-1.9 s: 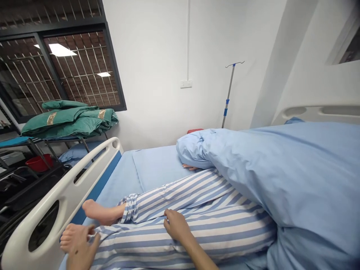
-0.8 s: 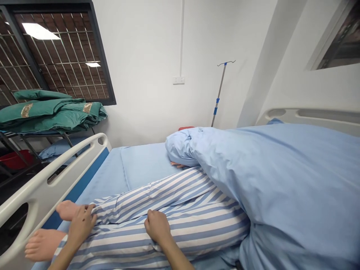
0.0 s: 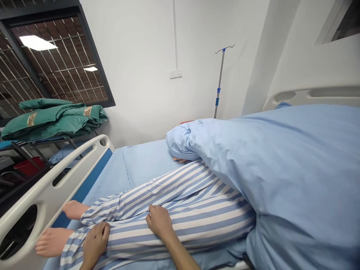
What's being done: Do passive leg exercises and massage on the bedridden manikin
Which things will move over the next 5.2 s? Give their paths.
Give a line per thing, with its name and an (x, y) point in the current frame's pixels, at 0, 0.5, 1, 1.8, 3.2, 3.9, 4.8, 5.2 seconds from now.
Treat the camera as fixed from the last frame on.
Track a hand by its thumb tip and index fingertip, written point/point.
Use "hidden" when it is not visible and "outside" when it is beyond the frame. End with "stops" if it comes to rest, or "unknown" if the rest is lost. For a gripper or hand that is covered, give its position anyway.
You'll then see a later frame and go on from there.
left hand: (103, 231)/(109, 228) (107, 223)/(110, 225) (113, 194)/(112, 202) (112, 197)/(115, 199) (123, 185)/(121, 193) (133, 177)/(134, 182) (142, 170)/(142, 175) (145, 173)/(146, 180)
right hand: (151, 213)/(151, 213) (150, 214)/(150, 213) (147, 213)/(150, 217) (111, 190)/(114, 196) (130, 178)/(132, 185) (135, 174)/(136, 180) (145, 171)/(144, 177) (146, 169)/(148, 175)

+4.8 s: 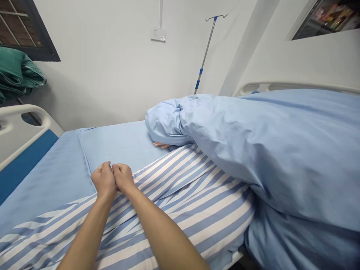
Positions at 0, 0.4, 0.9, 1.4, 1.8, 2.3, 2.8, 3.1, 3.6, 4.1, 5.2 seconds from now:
left hand: (109, 164)/(108, 173) (115, 169)/(116, 179) (123, 165)/(122, 175) (132, 163)/(134, 172) (135, 163)/(135, 173) (146, 153)/(148, 160) (149, 156)/(150, 165) (155, 153)/(155, 161) (161, 148)/(162, 156) unknown
right hand: (114, 165)/(113, 175) (117, 162)/(119, 172) (130, 158)/(133, 168) (134, 154)/(135, 165) (142, 154)/(144, 164) (150, 148)/(152, 157) (150, 149)/(153, 157) (157, 145)/(158, 155) (164, 140)/(163, 148) (173, 137)/(168, 144) (181, 135)/(176, 141)

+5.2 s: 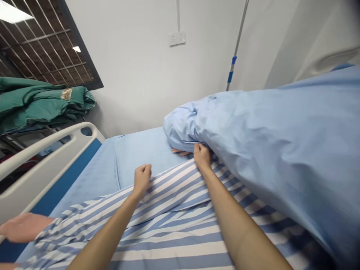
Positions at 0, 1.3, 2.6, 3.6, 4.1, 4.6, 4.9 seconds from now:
left hand: (150, 164)/(150, 174) (88, 202)/(94, 202) (98, 196)/(102, 201) (104, 188)/(110, 193) (105, 184)/(107, 193) (114, 180)/(114, 189) (115, 180)/(116, 189)
right hand: (197, 144)/(192, 149) (82, 197)/(85, 207) (96, 189)/(99, 198) (100, 180)/(103, 190) (110, 177)/(112, 189) (117, 173)/(119, 182) (111, 172)/(114, 183)

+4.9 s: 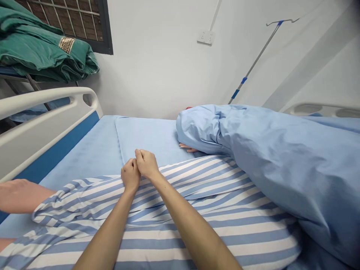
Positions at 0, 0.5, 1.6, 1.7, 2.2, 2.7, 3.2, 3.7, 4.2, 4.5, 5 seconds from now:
left hand: (135, 161)/(136, 170) (141, 160)/(140, 170) (153, 160)/(153, 168) (154, 160)/(154, 168) (166, 157)/(168, 165) (167, 160)/(168, 167) (173, 154)/(172, 162) (181, 154)/(182, 162) (184, 155)/(184, 163) (189, 148)/(189, 154) (198, 149)/(199, 156)
right hand: (137, 152)/(138, 164) (149, 154)/(149, 166) (164, 154)/(165, 164) (165, 153)/(166, 164) (172, 149)/(172, 160) (175, 149)/(173, 157) (184, 148)/(184, 159) (187, 147)/(185, 156) (193, 147)/(191, 156) (198, 145)/(197, 155) (204, 143)/(202, 152)

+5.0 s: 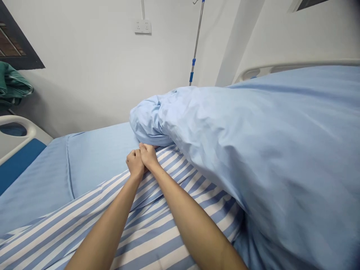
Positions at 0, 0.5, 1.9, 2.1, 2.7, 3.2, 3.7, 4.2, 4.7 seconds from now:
left hand: (139, 151)/(141, 158) (142, 152)/(144, 159) (151, 149)/(154, 155) (131, 156)/(133, 164) (17, 227)/(10, 244) (16, 232)/(23, 237) outside (15, 214)/(38, 215) (17, 214)/(32, 223)
right hand: (142, 143)/(141, 152) (147, 143)/(145, 149) (157, 139)/(157, 147) (157, 140)/(157, 148) (155, 141)/(156, 149) (54, 178)/(65, 188) (9, 216)/(17, 230) (16, 210)/(22, 223) (13, 212)/(24, 223)

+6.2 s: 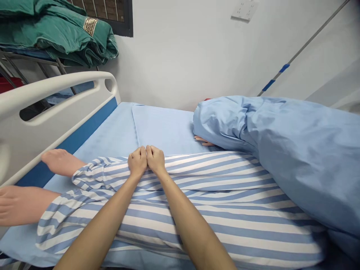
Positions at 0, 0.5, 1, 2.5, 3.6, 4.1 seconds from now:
left hand: (142, 147)/(144, 157) (153, 137)/(153, 147) (154, 145)/(155, 153) (166, 146)/(168, 153) (185, 143)/(188, 149) (187, 145)/(188, 151)
right hand: (148, 146)/(149, 156) (159, 141)/(156, 151) (160, 140)/(159, 150) (173, 136)/(173, 146) (196, 135)/(195, 143) (194, 135)/(195, 145)

